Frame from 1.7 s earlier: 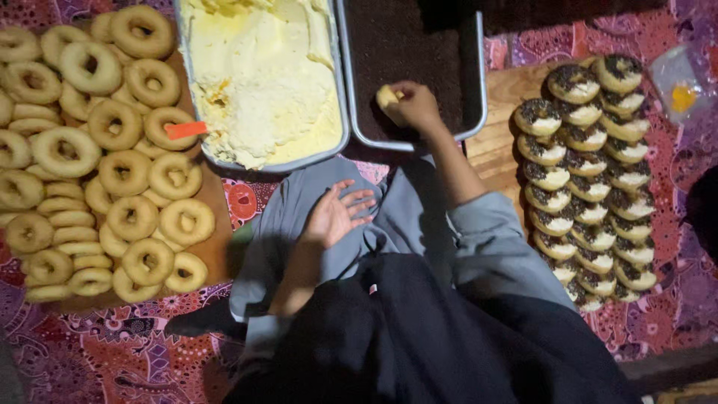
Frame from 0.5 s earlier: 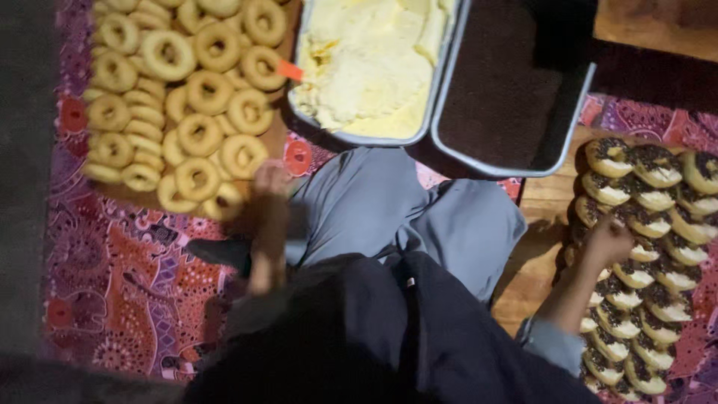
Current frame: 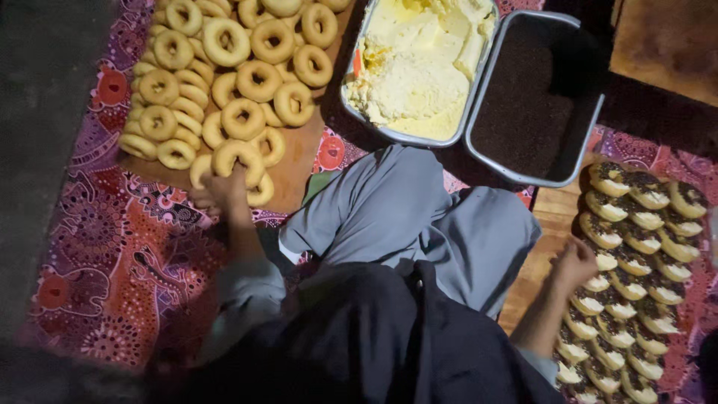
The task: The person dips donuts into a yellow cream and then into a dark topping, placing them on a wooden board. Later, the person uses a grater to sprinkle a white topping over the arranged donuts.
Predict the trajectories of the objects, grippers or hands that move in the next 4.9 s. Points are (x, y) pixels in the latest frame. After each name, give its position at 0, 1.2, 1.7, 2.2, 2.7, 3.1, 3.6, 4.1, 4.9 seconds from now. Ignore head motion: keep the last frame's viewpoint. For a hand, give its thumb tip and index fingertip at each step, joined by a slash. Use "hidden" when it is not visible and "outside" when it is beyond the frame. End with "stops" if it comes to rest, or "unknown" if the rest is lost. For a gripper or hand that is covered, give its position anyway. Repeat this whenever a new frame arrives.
golden ring donut: (237, 159) (398, 97) (413, 101) (409, 159) (501, 148) (543, 183) (531, 379) (527, 381) hidden
golden ring donut: hidden (351, 158) (355, 165) (379, 173) (417, 200) (409, 197) (428, 202) (435, 205) (512, 149)
left hand: (239, 168)/(207, 180) (316, 148)/(339, 133) (322, 152)/(346, 140) (354, 150)/(383, 147) (385, 182)/(409, 183) (372, 179)/(395, 183) (392, 177)/(413, 179) (396, 176)/(418, 179) (417, 185)/(434, 191)
right hand: (570, 237)/(568, 233) (390, 121)/(386, 104) (401, 112)/(402, 91) (405, 182)/(410, 150) (494, 152)/(498, 140) (557, 199)/(553, 175) (542, 392)/(548, 383) (551, 394)/(549, 393) (491, 150)/(499, 144)

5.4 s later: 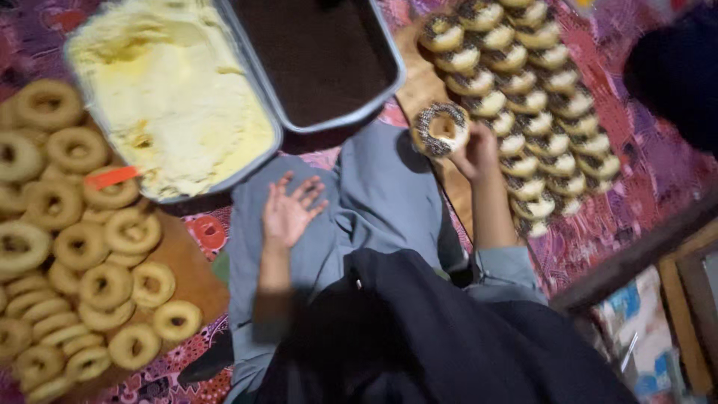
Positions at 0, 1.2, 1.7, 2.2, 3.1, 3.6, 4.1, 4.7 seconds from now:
golden ring donut: (440, 129) hidden (480, 213) stops
golden ring donut: (176, 320) (141, 313) (116, 334) (265, 206) (171, 116) (160, 215) (190, 242) (306, 161)
golden ring donut: (133, 346) (133, 346) (176, 298) (223, 245) (196, 210) (199, 219) (214, 231) (233, 232)
left hand: (271, 184)/(293, 175) (121, 317)/(104, 342) (125, 326)/(106, 357) (221, 249)/(204, 242) (158, 224)/(172, 197) (162, 229)/(179, 192) (177, 230)/(192, 194) (187, 249)/(207, 216)
right hand: (471, 124)/(454, 117) (429, 154)/(425, 145) (388, 146)/(384, 139) (261, 206)/(259, 191) (184, 147)/(166, 135) (196, 235)/(154, 213) (232, 254)/(195, 242) (338, 123)/(297, 135)

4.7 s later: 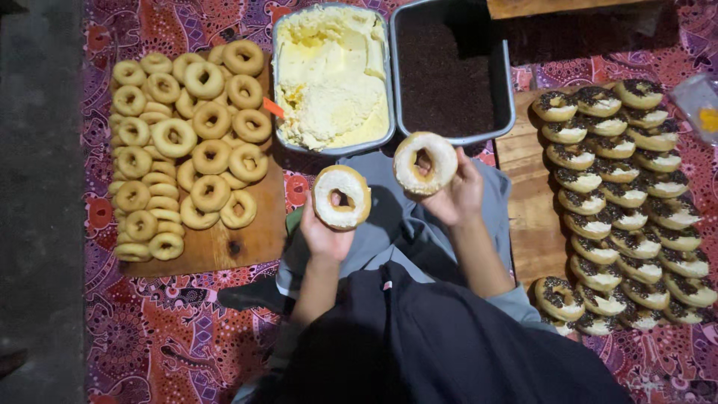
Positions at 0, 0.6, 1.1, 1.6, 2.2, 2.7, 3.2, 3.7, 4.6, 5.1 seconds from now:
golden ring donut: (425, 163) (412, 209) (373, 195) (407, 145) (428, 108) (516, 190) (570, 275) (566, 259) (566, 259) hidden
golden ring donut: (341, 198) (352, 201) (354, 207) (348, 185) (393, 202) (383, 204) (396, 194) (424, 186) (570, 201) (542, 246)
left hand: (306, 192)/(331, 176) (319, 179)/(346, 175) (332, 185)/(359, 174) (320, 177)/(347, 164) (371, 188)/(391, 185) (362, 191)/(384, 188) (380, 182)/(403, 184) (384, 182)/(398, 183) (370, 177)/(389, 176) (314, 199)/(327, 197)
right hand: (462, 148)/(425, 144) (433, 178)/(407, 192) (377, 215)/(374, 184) (390, 180)/(393, 145) (428, 125)/(427, 117) (539, 203)/(528, 192) (586, 295)/(591, 291) (445, 165)/(427, 162) (597, 210)/(586, 199) (578, 258)/(590, 265)

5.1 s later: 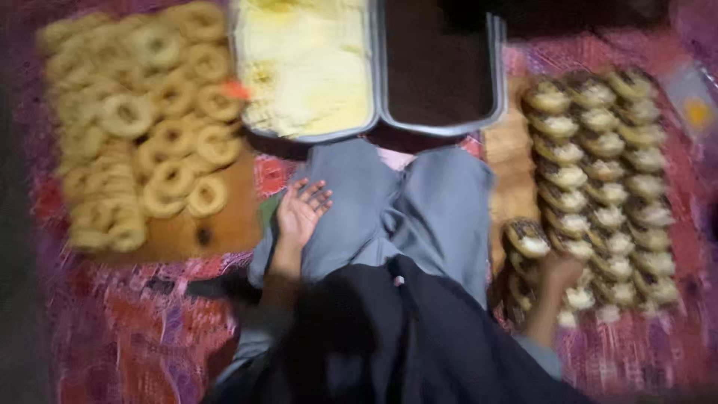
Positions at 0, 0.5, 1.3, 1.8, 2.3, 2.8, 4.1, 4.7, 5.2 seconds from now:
golden ring donut: (218, 145) (207, 132) (298, 167) (260, 161) (282, 128) (296, 143) (560, 209) (531, 227) (531, 227)
golden ring donut: (172, 178) (172, 178) (294, 178) (272, 174) (294, 171) (303, 170) (341, 175) (382, 206) (415, 111)
left hand: (288, 187)/(302, 183) (219, 144)/(194, 148) (281, 180)/(279, 171) (242, 166)/(267, 147) (257, 170)/(279, 153) (273, 167)/(294, 151) (315, 173)/(334, 164) (365, 180)/(389, 184) (344, 167)/(363, 167)
right hand: (553, 246)/(564, 253) (511, 196)/(513, 189) (314, 187)/(311, 156) (283, 168)/(269, 154) (288, 163)/(275, 145) (305, 168)/(292, 148) (579, 227)/(585, 210) (494, 203)/(474, 196) (415, 103)/(417, 93)

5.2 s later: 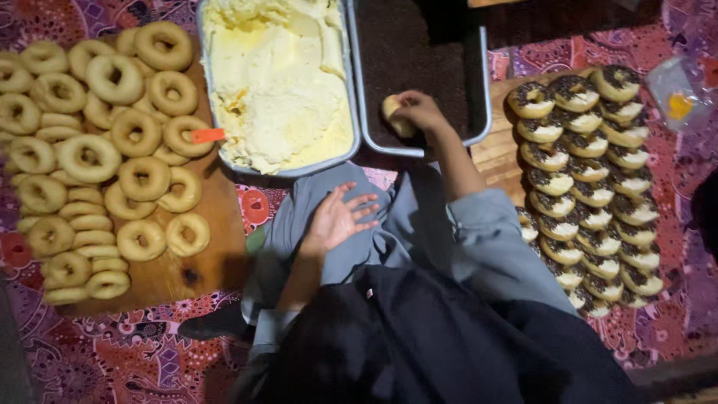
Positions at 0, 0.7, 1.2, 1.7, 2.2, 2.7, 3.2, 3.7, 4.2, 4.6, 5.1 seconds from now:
golden ring donut: (397, 114) (537, 188) (509, 192) stops
golden ring donut: (187, 235) (187, 235) (187, 235) (187, 235) (187, 235) (187, 235) (156, 226) (291, 206) (257, 186) (234, 200) (258, 186)
golden ring donut: (140, 240) (140, 240) (140, 240) (140, 240) (140, 240) (140, 240) (140, 240) (275, 218) (264, 220) (246, 203) (247, 203)
left hand: (334, 188)/(353, 185) (331, 192)/(350, 189) (336, 194)/(356, 191) (344, 193)/(363, 190) (343, 198)/(359, 194) (277, 224)/(282, 216) (153, 221)/(124, 231) (275, 222)/(260, 207) (237, 222)/(251, 205) (225, 200)/(235, 183) (216, 205)/(235, 183)
right hand: (398, 110)/(399, 99) (555, 199)/(556, 187) (555, 248)/(566, 242) (520, 260)/(563, 239) (509, 229)/(556, 209) (491, 200)/(535, 181) (469, 183)/(501, 165) (327, 203)/(326, 183) (272, 194)/(262, 171) (263, 207)/(242, 199) (274, 205)/(258, 184)

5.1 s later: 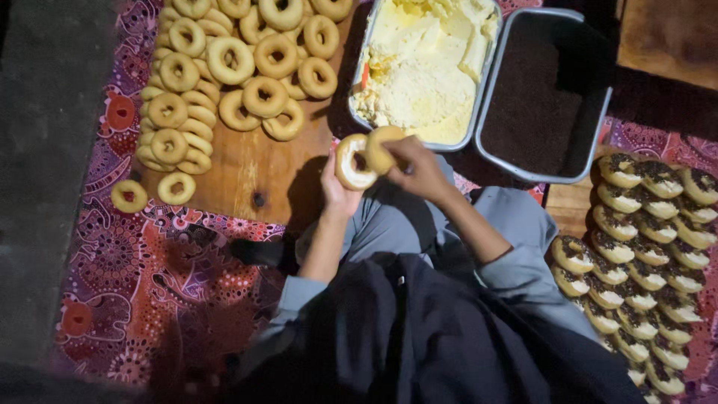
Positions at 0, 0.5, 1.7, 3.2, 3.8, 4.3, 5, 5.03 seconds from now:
golden ring donut: (385, 149) (413, 182) (524, 150) (595, 239) (595, 239) (595, 239) hidden hidden
golden ring donut: (356, 163) (384, 167) (415, 206) (504, 149) (613, 225) (585, 209) stops
left hand: (330, 153)/(352, 141) (365, 171)/(382, 157) (392, 192)/(413, 190) (429, 183)/(443, 186) (433, 183)/(449, 188) (399, 180)/(415, 181) (152, 208)/(135, 239) (147, 203)/(132, 227)
right hand: (387, 172)/(384, 148) (399, 202)/(410, 175) (524, 159)/(525, 146) (498, 156)/(499, 149) (620, 241)/(625, 234) (570, 239)/(581, 235) (522, 200)/(529, 192) (521, 201)/(528, 193)

